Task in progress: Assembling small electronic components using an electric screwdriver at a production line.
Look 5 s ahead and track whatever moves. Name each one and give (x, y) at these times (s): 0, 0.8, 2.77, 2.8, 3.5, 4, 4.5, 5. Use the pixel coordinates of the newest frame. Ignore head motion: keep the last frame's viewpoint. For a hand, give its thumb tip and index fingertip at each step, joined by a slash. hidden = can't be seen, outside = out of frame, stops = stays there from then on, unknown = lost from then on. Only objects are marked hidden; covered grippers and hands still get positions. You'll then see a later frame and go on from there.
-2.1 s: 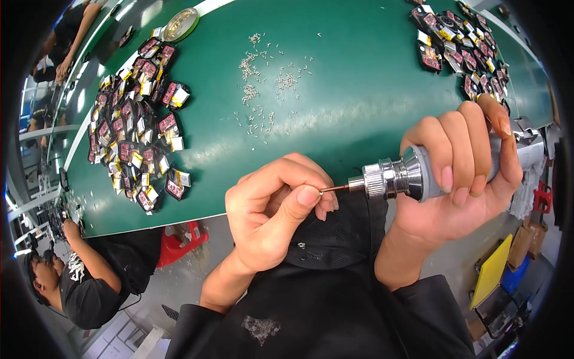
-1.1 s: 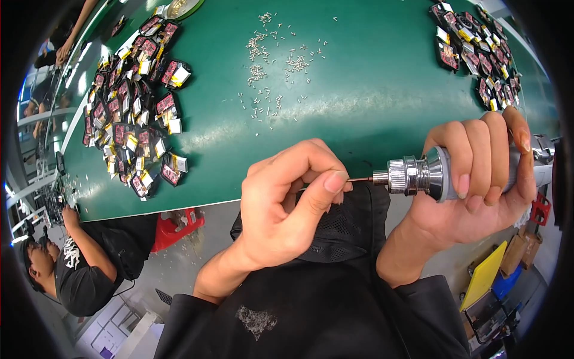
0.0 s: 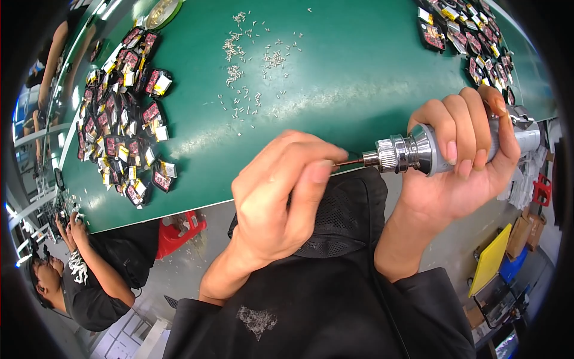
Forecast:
grey electric screwdriver: (453, 146) (449, 124) (436, 170) (436, 169) (479, 136) (465, 120) (477, 106) (508, 128)
black module with pink board and battery: hidden (94, 62) (373, 129) (373, 129) (369, 139) (373, 137) (376, 136) (220, 103)
tiny silver screw: (335, 165) (338, 151) hidden hidden (388, 140) (379, 128) hidden hidden
left hand: (326, 156)/(328, 149) (97, 61)/(86, 69) (330, 160)/(366, 123) (329, 162)/(365, 124) (331, 156)/(356, 131) (333, 151)/(356, 129) (337, 156)/(363, 130) (215, 147)/(214, 107)
right hand: (510, 123)/(503, 110) (463, 102)/(456, 101) (405, 168)/(394, 162) (404, 168)/(393, 161) (534, 123)/(521, 106) (519, 95)/(505, 93) (506, 81)/(482, 89) (535, 132)/(527, 126)

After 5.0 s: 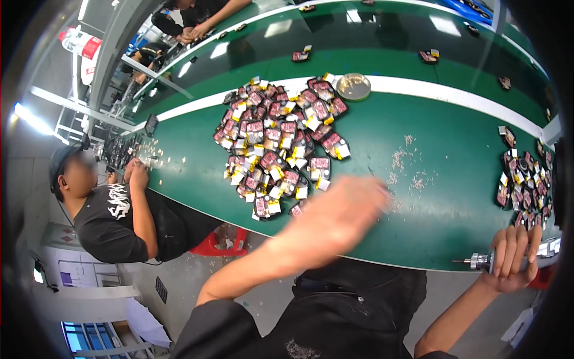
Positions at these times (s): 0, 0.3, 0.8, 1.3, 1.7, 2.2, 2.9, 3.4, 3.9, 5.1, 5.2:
grey electric screwdriver: (516, 258) (497, 256) (495, 246) (500, 249) (496, 251) (496, 256) (486, 265) (491, 254) (488, 255) (468, 281) (469, 280)
black module with pink board and battery: hidden hidden hidden hidden hidden hidden hidden hidden (252, 64) (457, 244) (456, 247)
left hand: (361, 216)/(383, 195) (258, 120)/(256, 102) (427, 160)/(434, 152) (437, 150)/(441, 145) (411, 149)/(415, 146) (402, 203)/(400, 203) (423, 252)/(415, 256) (374, 176)/(379, 165) (255, 66)/(243, 64) (437, 250)/(455, 239) (434, 256)/(455, 244)
right hand: (530, 259)/(528, 257) (510, 246)/(505, 244) (502, 241)/(498, 237) (501, 243)/(495, 242) (501, 242)/(497, 240) (514, 244)/(511, 240) (521, 259)/(519, 251) (519, 249)/(519, 239) (497, 244)/(493, 242) (458, 272)/(455, 267) (459, 271)/(455, 268)

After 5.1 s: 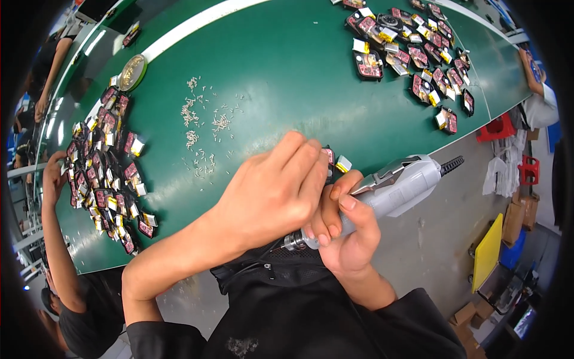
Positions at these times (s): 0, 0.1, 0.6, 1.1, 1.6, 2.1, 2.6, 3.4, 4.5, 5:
grey electric screwdriver: (372, 202) (374, 200) (433, 177) (407, 146) (392, 149) (440, 154) (384, 155) (391, 160) (360, 192) (392, 157)
black module with pink board and battery: (328, 161) (329, 166) (328, 182) (331, 179) (335, 178) (295, 197) hidden hidden hidden hidden
tiny silver screw: hidden hidden (337, 195) (330, 166) hidden hidden hidden hidden hidden hidden
tiny silver screw: hidden hidden hidden hidden hidden hidden hidden hidden (265, 220) (288, 193)
left hand: (305, 182)/(319, 158) (305, 190)/(323, 164) (300, 205)/(314, 175) (302, 201)/(314, 175) (307, 201)/(319, 174) (271, 217)/(273, 185) (123, 167)/(114, 146) (172, 134)/(169, 133) (262, 221)/(257, 226) (76, 123)/(84, 124)
right hand: (349, 198)/(339, 194) (350, 196)/(340, 194) (485, 159)/(471, 152) (461, 114)/(440, 107) (441, 115)/(417, 125) (472, 156)/(464, 135) (397, 134)/(383, 128) (404, 140)/(392, 139) (426, 158)/(406, 142) (413, 131)/(407, 128)

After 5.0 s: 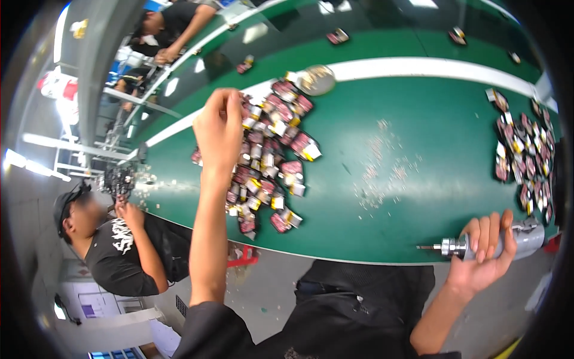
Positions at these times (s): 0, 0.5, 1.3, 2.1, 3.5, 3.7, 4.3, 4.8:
grey electric screwdriver: (493, 244) (483, 236) (489, 253) (459, 274) (486, 249) (485, 247) (480, 242) (514, 253)
black module with pink board and battery: (245, 66) (241, 59) (415, 185) (438, 237) (427, 247) (427, 246) (428, 246) (376, 238)
tiny silver screw: (418, 247) (402, 249) (411, 269) hidden (432, 243) (432, 242) hidden hidden
left hand: (235, 94)/(240, 99) (244, 66)/(236, 61) (386, 179)/(433, 163) (413, 241)/(432, 229) (402, 254)/(420, 239) (403, 252)/(419, 239) (403, 255)/(419, 240) (355, 248)/(371, 225)
right hand: (511, 230)/(509, 226) (490, 220)/(486, 221) (488, 244)/(482, 242) (446, 265)/(442, 260) (520, 252)/(512, 234) (519, 247)/(511, 230) (508, 222)/(496, 229) (531, 263)/(533, 250)

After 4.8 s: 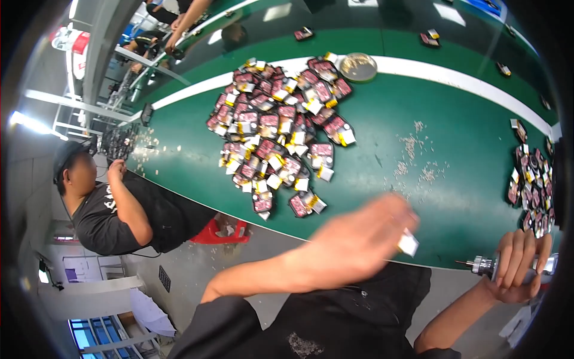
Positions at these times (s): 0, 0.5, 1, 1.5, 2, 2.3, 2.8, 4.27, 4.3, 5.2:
grey electric screwdriver: (520, 267) (498, 249) (500, 256) (500, 253) (493, 271) (493, 271) (495, 260) (496, 258) (496, 258) (485, 282)
black module with pink board and battery: hidden hidden hidden hidden hidden hidden hidden (436, 156) (448, 177) (449, 243)
tiny silver screw: hidden hidden hidden (417, 218) (418, 252) (420, 255) (428, 251) hidden hidden (428, 289)
left hand: (382, 239)/(405, 218) (331, 142)/(343, 117) (390, 135)/(393, 129) (408, 212)/(412, 209) (417, 249)/(420, 254) (420, 252)/(419, 255) (422, 246)/(423, 245) (419, 155)/(438, 139) (431, 189)/(454, 174) (439, 242)/(453, 234)
right hand: (533, 278)/(535, 268) (507, 243)/(501, 239) (506, 250)/(501, 247) (512, 242)/(507, 239) (529, 268)/(528, 261) (529, 271)/(527, 262) (526, 257)/(524, 246) (504, 247)/(500, 245) (504, 246)/(500, 243) (493, 275)/(489, 273)

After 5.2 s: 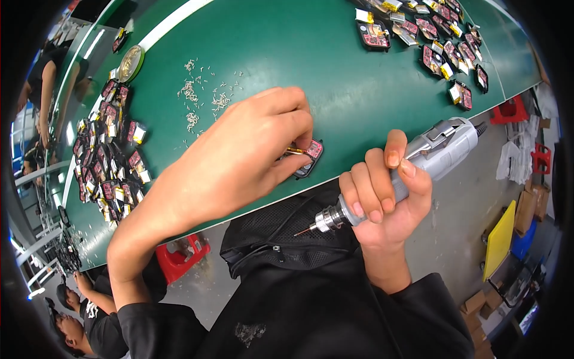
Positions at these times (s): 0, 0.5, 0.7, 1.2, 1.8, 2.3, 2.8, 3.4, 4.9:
grey electric screwdriver: (399, 177) (380, 187) (368, 191) (372, 188) (402, 193) (406, 132) (386, 131) (452, 133) (395, 139)
black module with pink board and battery: (307, 157) (319, 155) (315, 154) (317, 158) (317, 160) (318, 158) (326, 156) (264, 167) hidden
tiny silver screw: (297, 234) (284, 247) (278, 251) hidden hidden hidden hidden hidden hidden
left hand: (294, 163)/(301, 144) (286, 172)/(311, 149) (285, 178)/(307, 148) (293, 188)/(307, 154) (284, 185)/(306, 153) (283, 180)/(299, 160) (291, 183)/(306, 161) (257, 208)/(254, 177) (177, 168)/(171, 168)
right hand: (407, 160)/(398, 161) (381, 173)/(369, 177) (359, 187)/(349, 187) (342, 191)/(333, 185) (413, 187)/(398, 184) (477, 92)/(445, 90) (435, 74)/(406, 101) (492, 138)/(477, 107) (416, 113)/(402, 113)

